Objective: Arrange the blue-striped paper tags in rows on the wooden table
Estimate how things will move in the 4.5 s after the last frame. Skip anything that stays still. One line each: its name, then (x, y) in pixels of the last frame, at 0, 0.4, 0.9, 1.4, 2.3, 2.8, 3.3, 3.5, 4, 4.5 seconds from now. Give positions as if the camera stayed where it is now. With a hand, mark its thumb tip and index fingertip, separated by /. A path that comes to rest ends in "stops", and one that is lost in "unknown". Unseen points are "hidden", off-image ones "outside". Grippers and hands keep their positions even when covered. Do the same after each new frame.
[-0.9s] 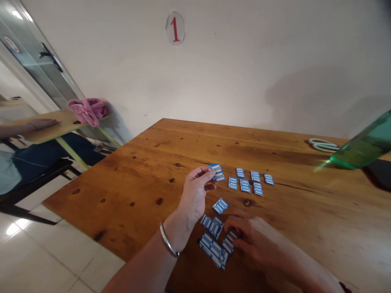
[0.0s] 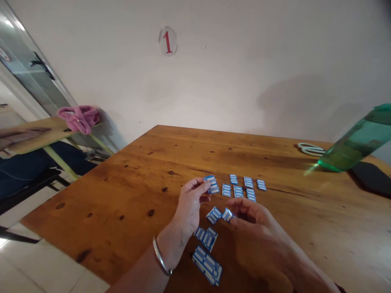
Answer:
stack of blue-striped paper tags: (211, 185) (224, 195) (232, 203) (233, 203) (240, 208) (242, 213) (244, 216) (244, 217) (246, 218) (246, 215)
blue-striped paper tag: (228, 215) (238, 206) hidden hidden hidden hidden hidden hidden hidden hidden
left hand: (213, 182)/(209, 184) (225, 194)/(221, 198) (230, 199)/(227, 202) (234, 201)/(230, 203) (242, 205)/(236, 206) (244, 210)/(238, 209) (245, 209)/(238, 211) (245, 209)/(238, 210) (247, 210)/(241, 210) (243, 209)/(242, 209)
right hand: (227, 219)/(227, 211) (239, 203)/(241, 208) (236, 201)/(242, 210) (237, 201)/(243, 210) (242, 204)/(242, 209) (245, 208)/(244, 210) (247, 213)/(245, 213) (246, 212)/(245, 213) (247, 212)/(246, 216) (245, 210)/(243, 214)

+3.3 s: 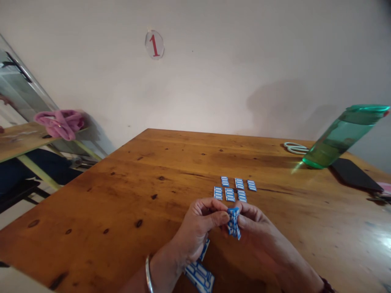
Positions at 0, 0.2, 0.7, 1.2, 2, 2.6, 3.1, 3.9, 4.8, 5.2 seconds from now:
stack of blue-striped paper tags: (233, 222) (234, 223) (235, 224) (235, 220) (233, 219) (230, 217) (230, 216) (222, 211) stops
left hand: (233, 215)/(228, 216) (233, 214)/(227, 216) (235, 216)/(230, 215) (231, 215)/(231, 215) (233, 212)/(223, 208) (232, 208)/(225, 211) (230, 210)/(223, 211) (228, 206)/(224, 211) (228, 207)/(217, 207) (224, 207)/(217, 207)
right hand: (236, 218)/(235, 217) (235, 217)/(235, 217) (236, 217)/(236, 221) (234, 215)/(232, 220) (234, 214)/(232, 219) (233, 212)/(230, 218) (232, 211)/(231, 218) (223, 208)/(225, 215) (223, 207)/(224, 216) (223, 208)/(221, 219)

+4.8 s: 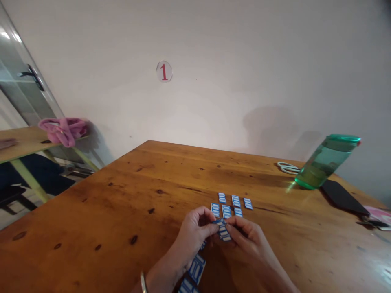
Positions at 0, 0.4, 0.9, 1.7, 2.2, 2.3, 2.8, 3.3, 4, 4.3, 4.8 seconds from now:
stack of blue-striped paper tags: (222, 230) (220, 230) (220, 240) (221, 245) (222, 244) (222, 244) (222, 244) (219, 244) (221, 254) (220, 252) (231, 246)
left hand: (225, 224)/(215, 224) (222, 225)/(215, 224) (206, 223)/(212, 210) (203, 266)/(214, 231) (206, 281)/(215, 236) (206, 280)/(215, 235) (205, 278)/(215, 236) (219, 251)/(220, 250) (219, 249)/(217, 257) (218, 250)/(218, 254) (212, 246)/(214, 236)
right hand: (221, 224)/(221, 234) (221, 225)/(218, 238) (222, 240)/(217, 248) (229, 247)/(223, 252) (227, 245)/(220, 251) (227, 244)/(221, 252) (228, 244)/(222, 253) (218, 246)/(220, 255) (220, 246)/(224, 257) (220, 245)/(223, 254) (233, 241)/(237, 250)

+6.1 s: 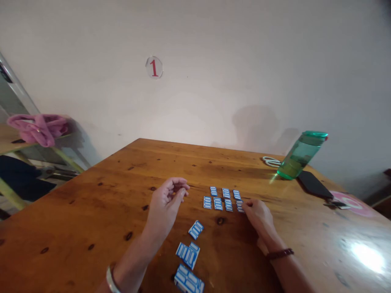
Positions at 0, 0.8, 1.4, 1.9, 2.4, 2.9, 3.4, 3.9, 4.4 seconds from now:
blue-striped paper tag: (195, 230) (195, 230) (195, 230) (195, 230) (196, 230) (198, 241) (200, 230) (206, 221) (206, 221)
wide pile of blue-striped tags: (189, 281) (189, 281) (183, 280) (178, 279) stops
left hand: (184, 190)/(186, 185) (182, 206)/(187, 206) (184, 207)/(189, 207) (186, 209)/(191, 210) (185, 210)/(191, 210) (187, 209)/(192, 210) (206, 221)/(204, 229) (209, 215)/(208, 222) (208, 216)/(206, 219)
right hand: (245, 205)/(242, 209) (248, 199)/(249, 199) unknown

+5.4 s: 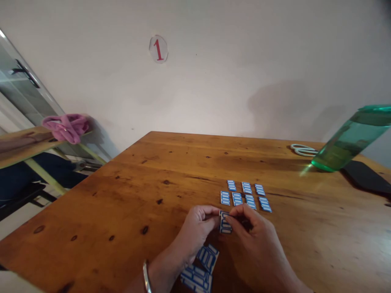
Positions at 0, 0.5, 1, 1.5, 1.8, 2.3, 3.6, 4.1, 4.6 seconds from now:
blue-striped paper tag: (225, 222) (227, 223) (201, 197) stops
blue-striped paper tag: (201, 251) (201, 251) (201, 251) (206, 242) (207, 243) (212, 233) (211, 227) (211, 227) (215, 231)
blue-striped paper tag: (209, 258) (209, 258) (209, 258) (216, 246) (217, 248) (218, 238) (218, 231) (218, 232) (222, 232)
blue-striped paper tag: hidden hidden hidden hidden hidden hidden hidden (224, 239) (214, 261)
left hand: (233, 218)/(232, 221) (234, 222)/(238, 223) (203, 196)/(205, 195) stops
right hand: (227, 216)/(228, 222) (229, 214)/(232, 223) (218, 245)/(208, 246) (212, 249)/(209, 248) (216, 247)/(212, 248) (221, 238)/(214, 237) (217, 229)/(218, 237) (216, 228)/(221, 244) (227, 228)/(219, 226)

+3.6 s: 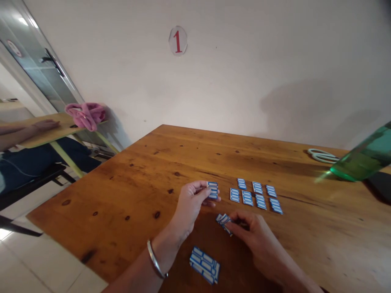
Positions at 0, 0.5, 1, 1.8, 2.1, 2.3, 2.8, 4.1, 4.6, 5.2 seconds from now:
blue-striped paper tag: (213, 190) (213, 191) (213, 190) (215, 193) (219, 198) (226, 206) (233, 211) (231, 210) (217, 193) (224, 205)
blue-striped paper tag: (227, 224) (228, 225) (231, 226) (232, 230) (236, 219) (240, 211) hidden hidden hidden hidden
blue-striped paper tag: hidden (233, 232) (222, 251) (222, 251) (222, 251) (222, 251) (222, 251) (222, 251) (220, 249) (229, 228)
left hand: (215, 189)/(216, 190) (216, 189)/(215, 189) (215, 189)/(215, 190) (215, 192)/(213, 191) (219, 198)/(218, 197) (226, 205)/(222, 202) (233, 211)/(226, 207) (231, 208)/(228, 208) (218, 193)/(212, 192) (225, 203)/(220, 201)
right hand: (226, 223)/(227, 230) (226, 221)/(229, 236) (236, 222)/(227, 220) (235, 231)/(232, 231) unknown

